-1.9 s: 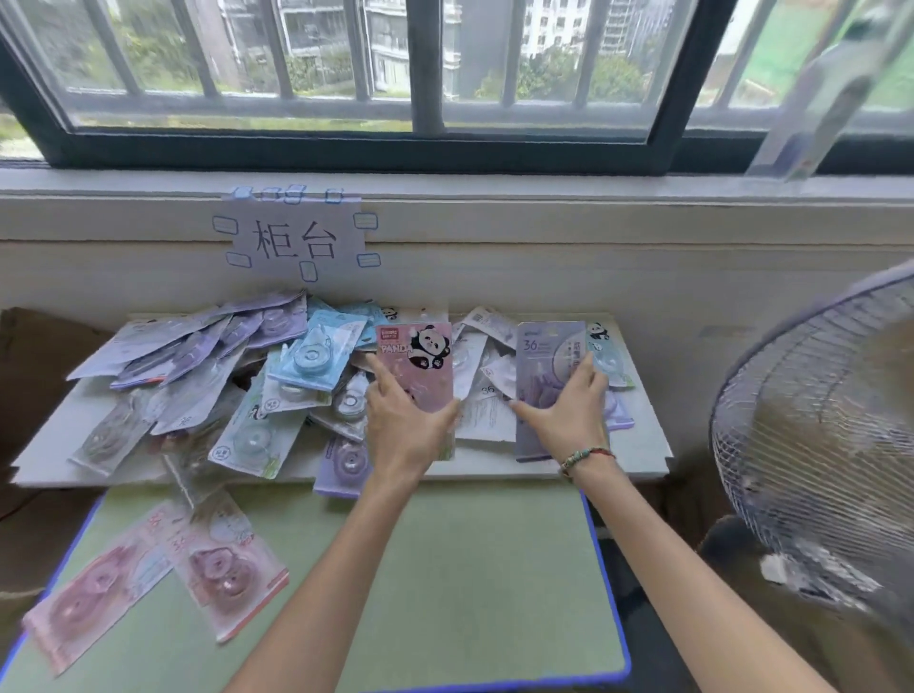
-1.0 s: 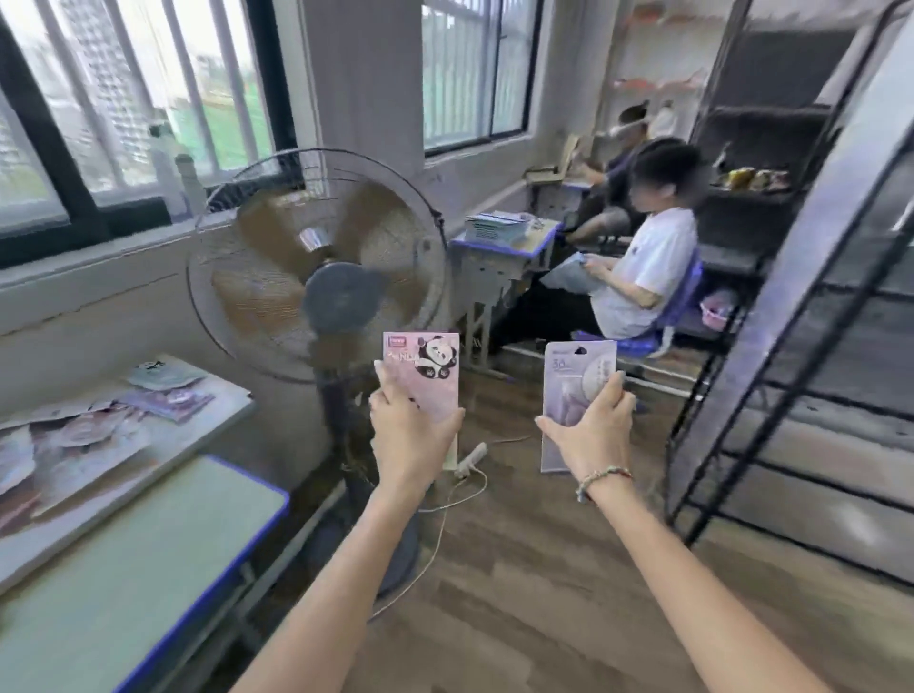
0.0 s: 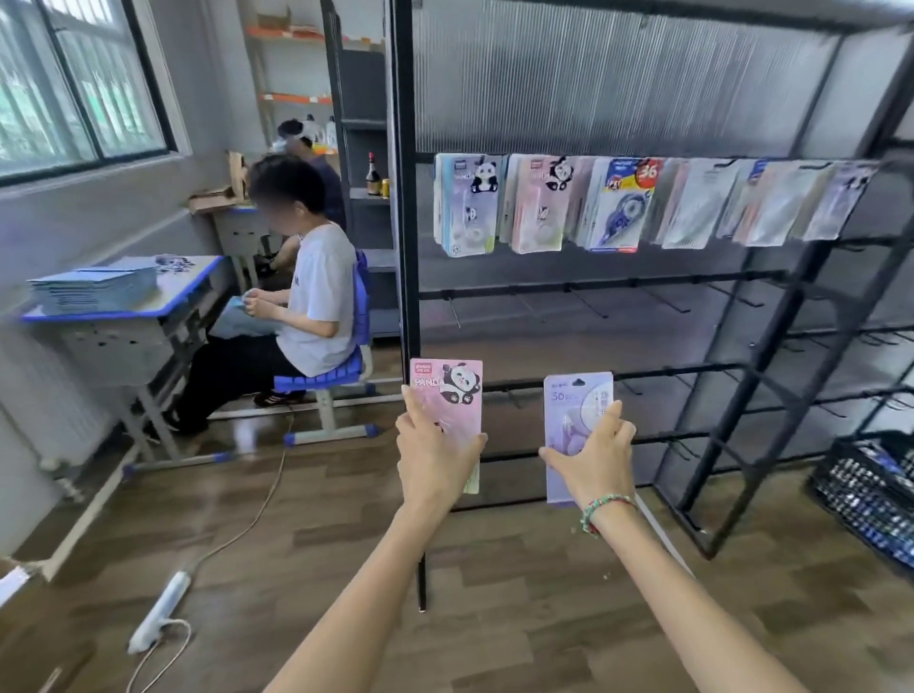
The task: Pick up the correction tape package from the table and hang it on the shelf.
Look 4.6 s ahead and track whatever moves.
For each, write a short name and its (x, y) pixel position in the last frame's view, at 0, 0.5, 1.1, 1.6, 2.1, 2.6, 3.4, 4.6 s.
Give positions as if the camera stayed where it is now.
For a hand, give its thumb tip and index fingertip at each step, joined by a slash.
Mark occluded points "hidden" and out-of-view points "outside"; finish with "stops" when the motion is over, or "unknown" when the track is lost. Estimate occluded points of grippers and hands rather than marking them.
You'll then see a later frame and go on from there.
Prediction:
pink panda correction tape package: (447, 412) (470, 354) (469, 352) (461, 337) (452, 319) stops
purple correction tape package: (576, 423) (554, 364) (538, 359) (526, 347) (513, 324) (513, 324) stops
left hand: (485, 435)/(401, 385) (497, 372)/(432, 343) (489, 369)/(432, 346) (480, 352)/(434, 330) (470, 332)/(426, 311) (468, 331)/(423, 308) (481, 350)/(455, 325) (264, 519)/(209, 490)
right hand: (540, 449)/(616, 402) (534, 376)/(582, 338) (524, 367)/(562, 331) (510, 352)/(548, 323) (496, 327)/(529, 307) (496, 328)/(535, 304) (505, 349)/(520, 326) (336, 465)/(329, 416)

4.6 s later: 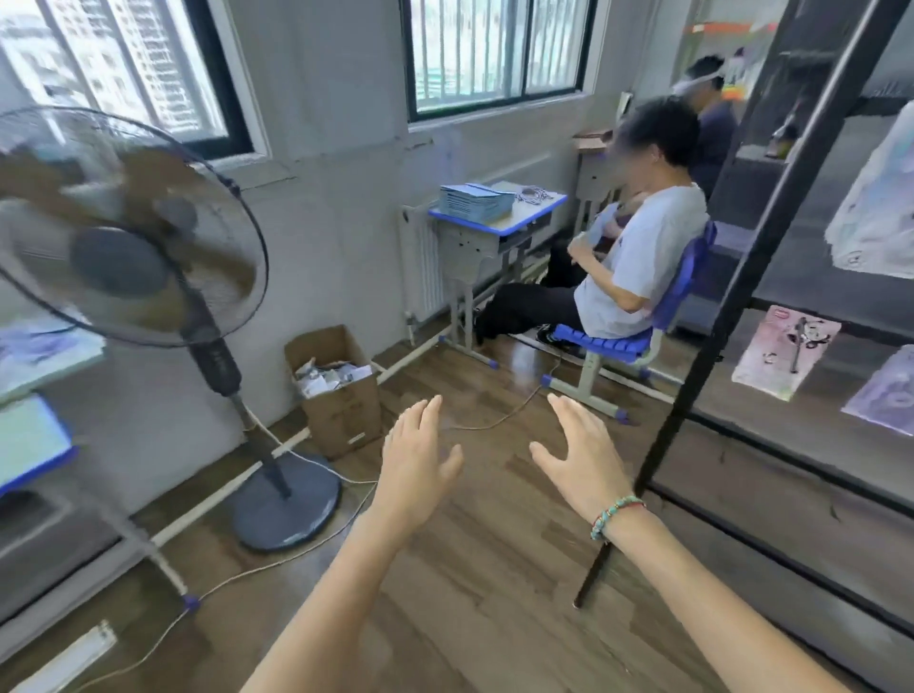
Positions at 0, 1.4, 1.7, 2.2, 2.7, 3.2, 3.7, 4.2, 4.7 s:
left hand: (455, 441)/(433, 392) outside outside outside outside outside outside outside outside
right hand: (531, 436)/(550, 387) outside outside outside outside outside outside outside outside

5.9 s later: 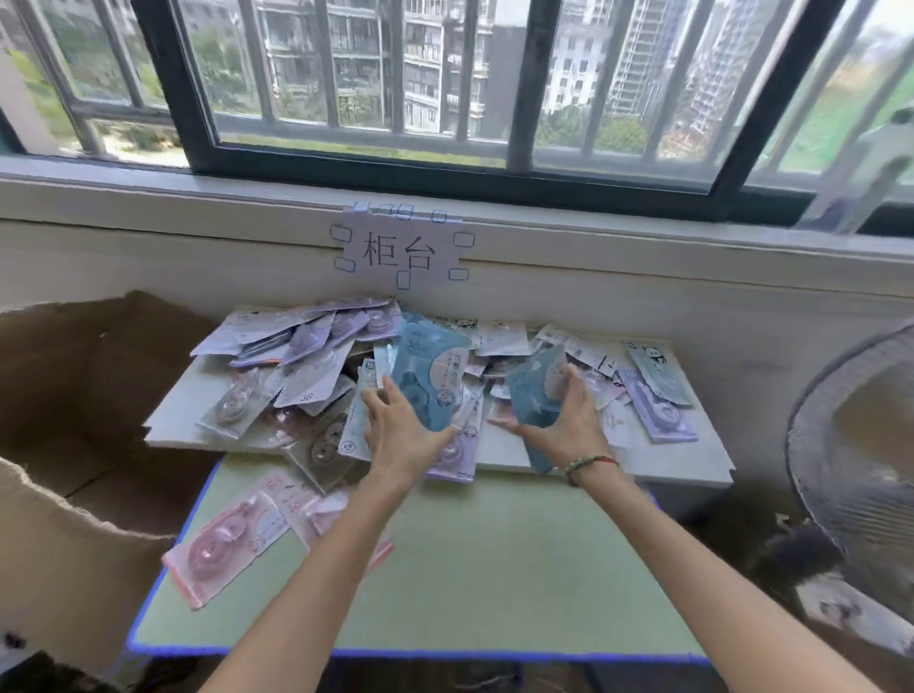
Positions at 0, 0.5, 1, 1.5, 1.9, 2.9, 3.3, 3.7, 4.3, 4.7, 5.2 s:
blue correction tape package: (428, 377) (635, 539) outside hidden hidden hidden hidden hidden hidden hidden hidden
blue correction tape package: (540, 400) outside hidden hidden hidden hidden hidden hidden hidden hidden hidden
left hand: (458, 427)/(380, 371) (662, 651)/(586, 493) unknown
right hand: (501, 423)/(560, 367) (769, 684)/outside unknown

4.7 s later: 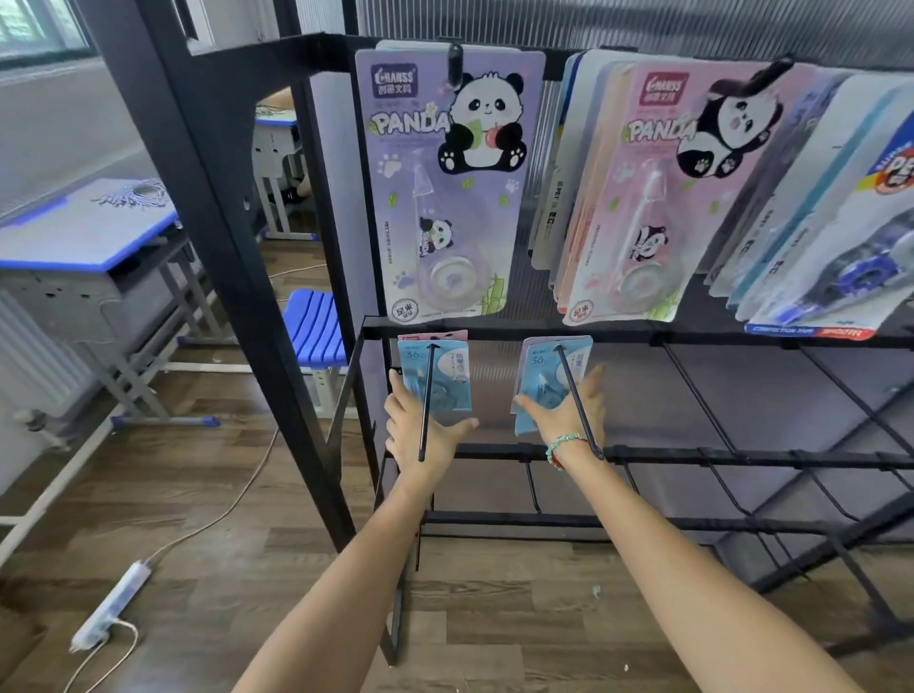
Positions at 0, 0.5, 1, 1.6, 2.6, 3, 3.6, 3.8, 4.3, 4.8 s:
left hand: (476, 418)/(390, 372) (465, 481)/(413, 426) outside unknown
right hand: (514, 397)/(598, 366) (519, 469)/(557, 417) outside/(426, 581) unknown

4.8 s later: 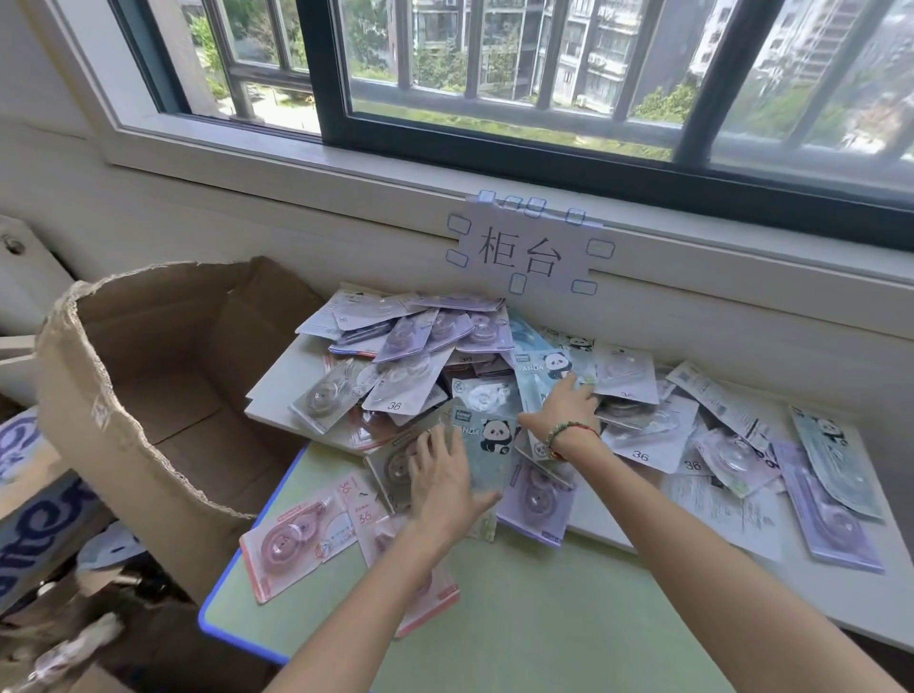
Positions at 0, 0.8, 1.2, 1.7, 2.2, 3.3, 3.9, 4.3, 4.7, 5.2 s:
teal panda correction tape package: (484, 454) (484, 452) (500, 444) (568, 586) outside hidden hidden hidden hidden hidden
teal panda correction tape package: (547, 393) (595, 425) (634, 457) outside hidden hidden hidden hidden hidden hidden
left hand: (502, 483)/(454, 420) (514, 471)/(450, 413) (546, 474)/(454, 410) (620, 666)/(520, 514) unknown
right hand: (516, 413)/(578, 370) (557, 448)/(634, 402) (594, 482)/(682, 434) outside unknown

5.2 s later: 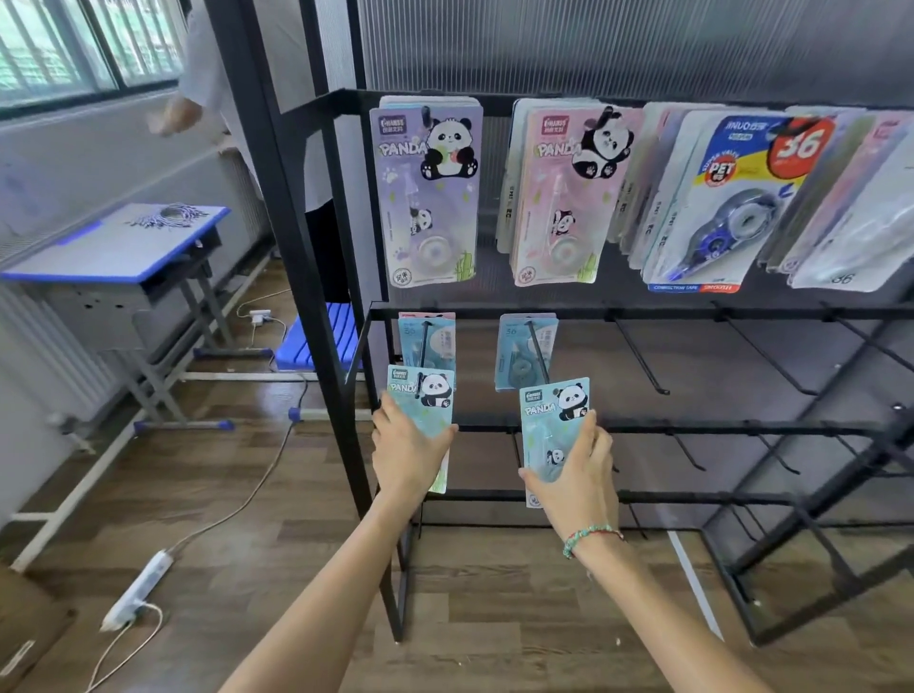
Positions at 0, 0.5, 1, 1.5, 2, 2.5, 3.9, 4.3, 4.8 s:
teal panda correction tape package: (421, 414) (423, 407) (427, 362) (429, 359) (431, 363) (431, 363) hidden hidden hidden
teal panda correction tape package: (553, 432) (542, 411) (530, 363) (527, 354) (531, 360) (531, 360) hidden hidden hidden
left hand: (456, 426)/(383, 390) (457, 418)/(377, 373) (458, 374)/(391, 338) (463, 371)/(386, 335) (453, 421)/(400, 375) (311, 549)/(235, 499) unknown
right hand: (521, 467)/(596, 408) (509, 440)/(585, 384) (502, 389)/(565, 342) (501, 388)/(567, 343) (504, 429)/(557, 383) (391, 510)/(419, 434) unknown

